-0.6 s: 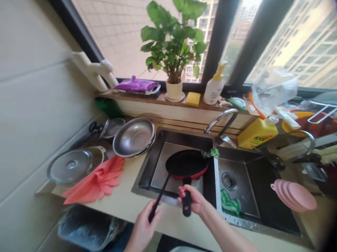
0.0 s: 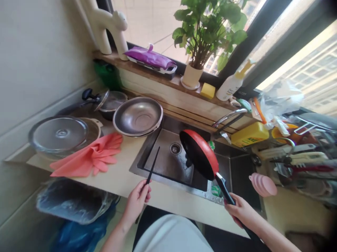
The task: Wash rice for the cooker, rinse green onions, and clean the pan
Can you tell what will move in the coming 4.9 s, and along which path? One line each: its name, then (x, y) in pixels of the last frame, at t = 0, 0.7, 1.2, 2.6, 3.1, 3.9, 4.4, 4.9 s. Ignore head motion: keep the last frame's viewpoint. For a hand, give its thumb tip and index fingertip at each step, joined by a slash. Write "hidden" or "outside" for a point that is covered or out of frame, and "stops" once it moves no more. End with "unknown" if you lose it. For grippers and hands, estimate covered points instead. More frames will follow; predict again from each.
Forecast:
red frying pan: (199, 155) (251, 181) (232, 176) stops
black chopsticks: (151, 175) (177, 176) (178, 183) (202, 193) (208, 194) (207, 188) (206, 189) (202, 175)
left hand: (150, 185)/(151, 182) (180, 182)/(178, 178) (183, 182)/(182, 181) (209, 191)/(204, 194) (213, 194)/(207, 198) (212, 189)/(206, 192) (210, 186)/(205, 191) (212, 172)/(206, 171)
right hand: (225, 207)/(226, 205) outside (247, 215)/(250, 216) (219, 172)/(214, 172) (226, 173)/(220, 173) (224, 165)/(220, 167) (220, 165)/(214, 168) (224, 146)/(212, 154)

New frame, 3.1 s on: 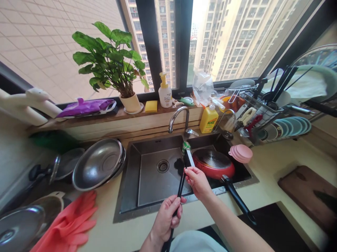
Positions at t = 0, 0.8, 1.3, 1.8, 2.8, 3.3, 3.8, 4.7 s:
black chopsticks: (178, 200) (178, 194) (178, 195) (176, 183) (169, 149) (173, 152) (170, 139) hidden
left hand: (182, 197)/(184, 202) (181, 192)/(183, 197) (179, 190)/(182, 197) (181, 174)/(182, 175) (172, 148)/(172, 148) (172, 142)/(174, 144) (173, 139)/(174, 140) (183, 155)/(184, 163)
right hand: (184, 170)/(186, 171) (182, 164)/(184, 166) (179, 166)/(180, 170) (184, 144)/(181, 156) (169, 137)/(166, 136) (170, 137)/(167, 140) (190, 136)/(190, 130) (170, 168)/(167, 169)

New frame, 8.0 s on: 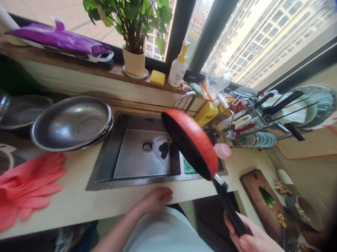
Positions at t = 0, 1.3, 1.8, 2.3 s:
green and white dishcloth: (189, 167) (189, 167) (189, 160) (190, 153)
left hand: (172, 198)/(174, 197) (160, 186)/(161, 188) (149, 191)/(142, 199) (141, 194)/(132, 197)

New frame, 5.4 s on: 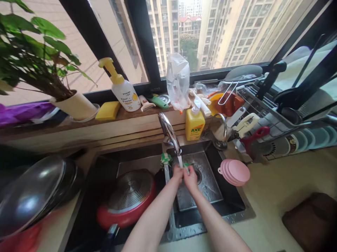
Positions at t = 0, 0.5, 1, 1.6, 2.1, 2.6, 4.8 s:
green and white dishcloth: (186, 169) (186, 173) (185, 177) (189, 171) (192, 171) (185, 170) (195, 200)
left hand: (186, 162)/(186, 164) (188, 167)/(185, 167) (189, 170)/(186, 172) unknown
right hand: (185, 167)/(185, 167) (190, 170)/(189, 167) (185, 171)/(185, 171) (187, 169)/(190, 166) (191, 161)/(194, 156) (180, 155)/(174, 144) (192, 200)/(192, 199)

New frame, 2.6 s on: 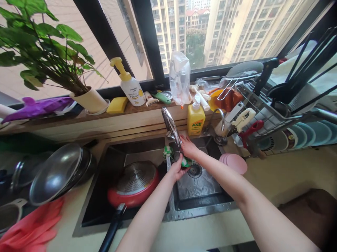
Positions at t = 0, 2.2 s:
green and white dishcloth: (185, 162) (193, 189)
left hand: (183, 155)/(186, 158) (193, 187)/(193, 183)
right hand: (181, 149)/(176, 138) (191, 189)/(191, 188)

